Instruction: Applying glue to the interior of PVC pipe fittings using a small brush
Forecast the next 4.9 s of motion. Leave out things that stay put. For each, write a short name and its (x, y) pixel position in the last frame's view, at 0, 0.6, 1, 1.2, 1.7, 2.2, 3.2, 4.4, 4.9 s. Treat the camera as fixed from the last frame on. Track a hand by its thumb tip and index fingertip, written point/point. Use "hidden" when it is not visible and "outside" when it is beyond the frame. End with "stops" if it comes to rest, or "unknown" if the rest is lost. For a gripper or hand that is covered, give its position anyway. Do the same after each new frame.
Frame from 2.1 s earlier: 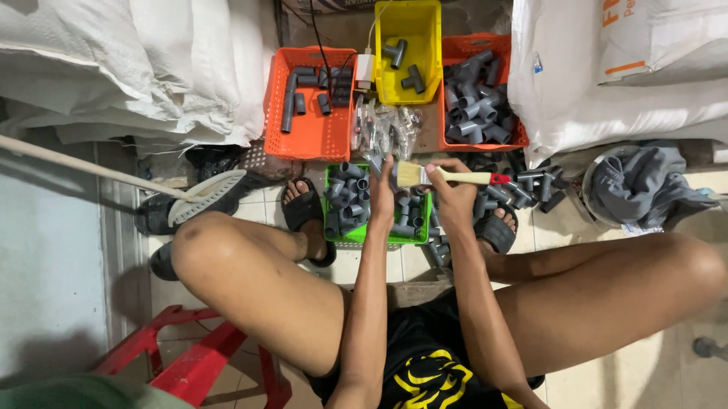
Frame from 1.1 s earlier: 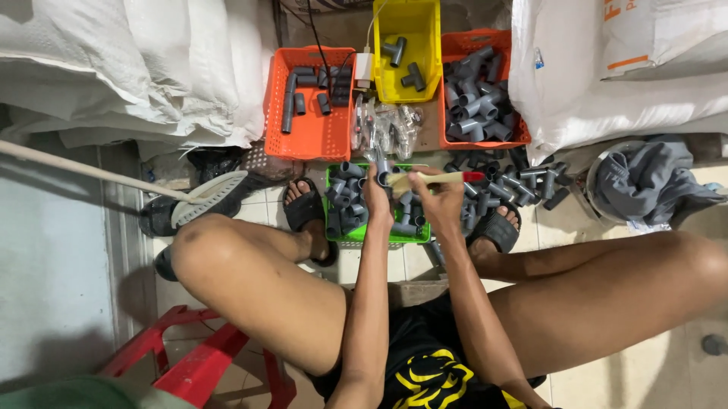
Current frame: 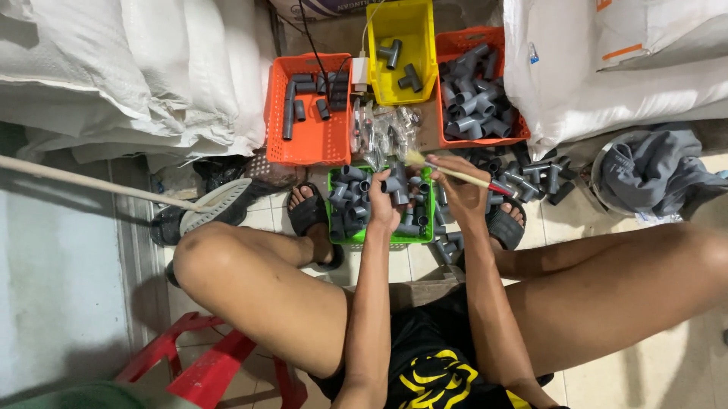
small paintbrush with red-tipped cream handle: (457, 175) (447, 173) (439, 182) (427, 196) (443, 182) (448, 183) (446, 184) (489, 163) (483, 155)
gray PVC tee fitting: (396, 184) (400, 169) (389, 181) (383, 180) (392, 173) (396, 174) (400, 181) (479, 138) (475, 126)
left hand: (385, 168)/(407, 168) (382, 157)/(393, 162) (379, 155)/(387, 167) (379, 160)/(379, 172) (375, 159)/(389, 166) (380, 157)/(392, 162) (392, 168)/(395, 172) (381, 176)/(389, 173) (388, 187)/(385, 187)
right hand: (424, 170)/(428, 161) (420, 187)/(421, 175) (409, 178)/(415, 170) (395, 196)/(401, 186) (413, 183)/(422, 171) (422, 176)/(428, 170) (422, 176)/(422, 175) (485, 146)/(479, 154) (476, 142)/(469, 152)

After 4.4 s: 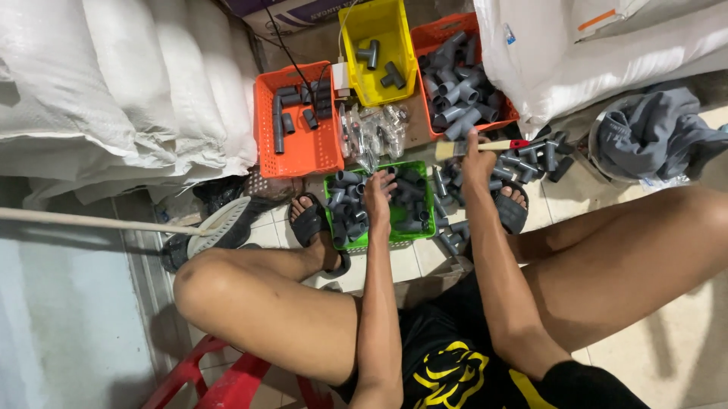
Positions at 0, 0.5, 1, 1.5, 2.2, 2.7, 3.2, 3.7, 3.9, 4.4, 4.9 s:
small paintbrush with red-tipped cream handle: (482, 147) (477, 139) (440, 172) (433, 181) (443, 164) (438, 166) (408, 174) (414, 148) (404, 156) (426, 150) (424, 159)
gray PVC tee fitting: (408, 223) (408, 223) (409, 222) (410, 222) (388, 179) (389, 179) (385, 182) (389, 171) (383, 164) (375, 154) (373, 158)
left hand: (375, 175)/(384, 171) (385, 185)/(383, 184) (420, 225)/(396, 203) (411, 228)/(398, 225) (410, 178)/(384, 167) (382, 174)/(392, 172) (370, 160)/(372, 169) (368, 155)/(384, 155) (363, 147)/(375, 148) (361, 144)/(378, 134) (364, 147)/(357, 146)
right hand: (475, 130)/(471, 139) (468, 127)/(463, 138) (424, 160)/(425, 168) (413, 174)/(417, 178) (417, 166)/(428, 158) (412, 168)/(420, 166) (391, 176)/(385, 168) (395, 145)/(392, 140) (384, 157)/(381, 150) (403, 146)/(401, 141) (403, 160)/(402, 153)

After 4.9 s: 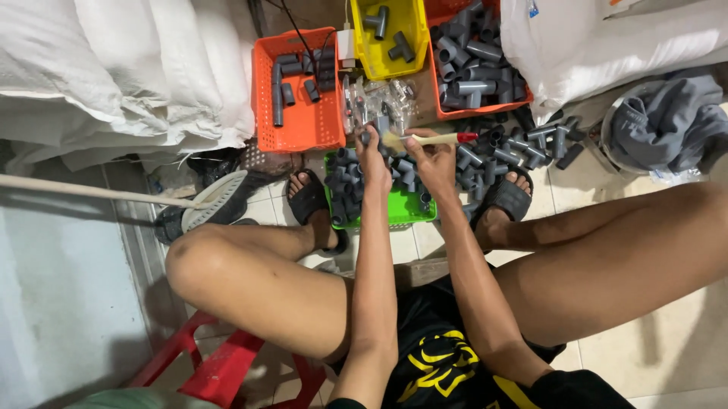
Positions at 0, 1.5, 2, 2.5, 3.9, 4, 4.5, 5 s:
small paintbrush with red-tipped cream handle: (430, 140) (429, 150) (442, 152) (435, 148) (425, 138) (427, 136) (420, 147) (441, 136)
gray PVC tee fitting: (377, 135) (384, 140) (396, 143) (387, 140) (386, 152) (385, 150) (376, 146) (381, 140)
left hand: (367, 123)/(360, 122) (369, 122)/(369, 124) (389, 124)/(389, 122) (390, 136)/(376, 130) (361, 125)/(381, 136) (367, 136)/(382, 139) (374, 135)/(368, 137) (365, 131)/(373, 138)
right hand: (408, 139)/(407, 131) (402, 142)/(411, 135) (410, 150)/(416, 144) (410, 145)/(412, 139) (392, 142)/(397, 131) (399, 138)/(401, 130) (399, 163)/(399, 152) (408, 130)/(412, 122)

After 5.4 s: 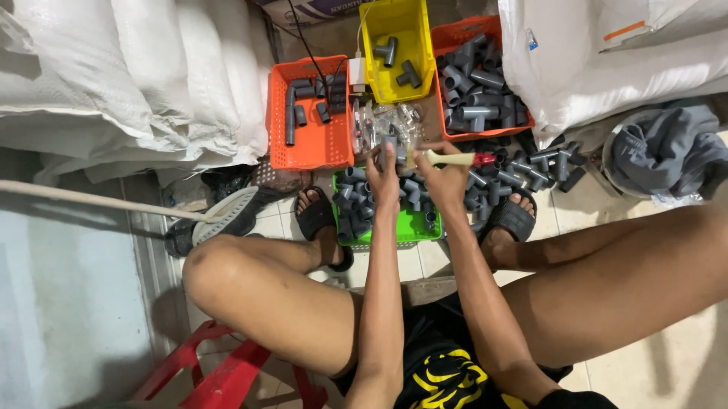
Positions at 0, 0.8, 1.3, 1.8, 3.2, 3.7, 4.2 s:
small paintbrush with red-tipped cream handle: (447, 159) (451, 152) (436, 164) (456, 158) (432, 166) (443, 155) (441, 162)
gray PVC tee fitting: (388, 152) (390, 156) (391, 142) (403, 148) (394, 174) (394, 166) (396, 176)
left hand: (389, 144)/(382, 145) (385, 150)/(384, 146) (390, 135)/(390, 124) (391, 135)/(395, 127) (407, 181)/(402, 162) (402, 181)/(402, 156) (379, 158)/(386, 155)
right hand: (414, 155)/(421, 148) (416, 152)/(427, 141) (410, 161)/(415, 150) (425, 146)/(434, 136) (408, 165)/(412, 158) (419, 163)/(422, 160) (410, 171)/(416, 159)

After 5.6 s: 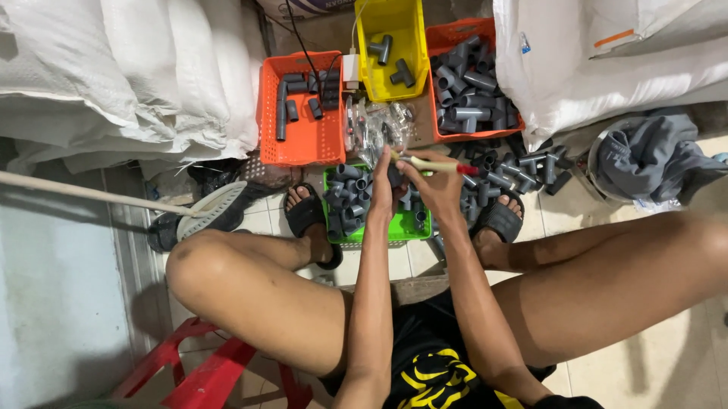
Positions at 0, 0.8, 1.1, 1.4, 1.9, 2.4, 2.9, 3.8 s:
small paintbrush with red-tipped cream handle: (435, 165) (447, 166) (461, 168) (436, 170) (435, 169) (431, 168) (436, 167) (452, 163)
gray PVC tee fitting: (395, 173) (390, 163) (394, 165) (385, 153) (391, 155) (395, 158) (387, 160) (383, 159)
left hand: (385, 145)/(402, 149) (404, 142)/(404, 146) (394, 150)/(405, 154) (392, 140)/(392, 146) (383, 142)/(393, 147) (382, 148)/(381, 135) (385, 150)/(388, 137) (383, 145)/(382, 147)
right hand: (397, 165)/(404, 155) (417, 172)/(421, 163) (433, 150)/(440, 143) (401, 170)/(405, 163) (402, 162)/(408, 156) (408, 157)/(410, 150) (405, 159)/(408, 155) (406, 166)/(407, 158)

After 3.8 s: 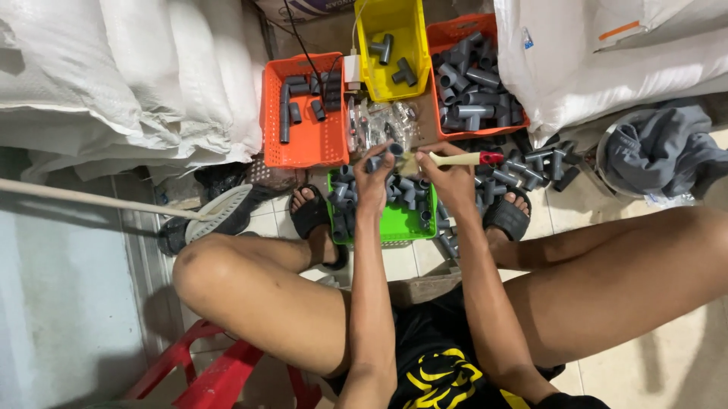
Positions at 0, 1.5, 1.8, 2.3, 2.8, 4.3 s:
small paintbrush with red-tipped cream handle: (453, 160) (397, 175) (392, 181) (409, 151) (438, 172) (449, 169)
gray PVC tee fitting: (383, 158) (382, 176) (381, 173) (393, 171) (390, 163) (393, 153)
left hand: (383, 144)/(382, 146) (371, 162)/(382, 173) (373, 164)/(379, 158) (378, 147)/(397, 164) (366, 145)/(383, 151) (403, 133)/(383, 138)
right hand: (406, 164)/(407, 157) (382, 174)/(387, 172) (378, 193)/(375, 185) (388, 159)/(398, 155) (408, 157)/(408, 153) (427, 154)/(429, 157)

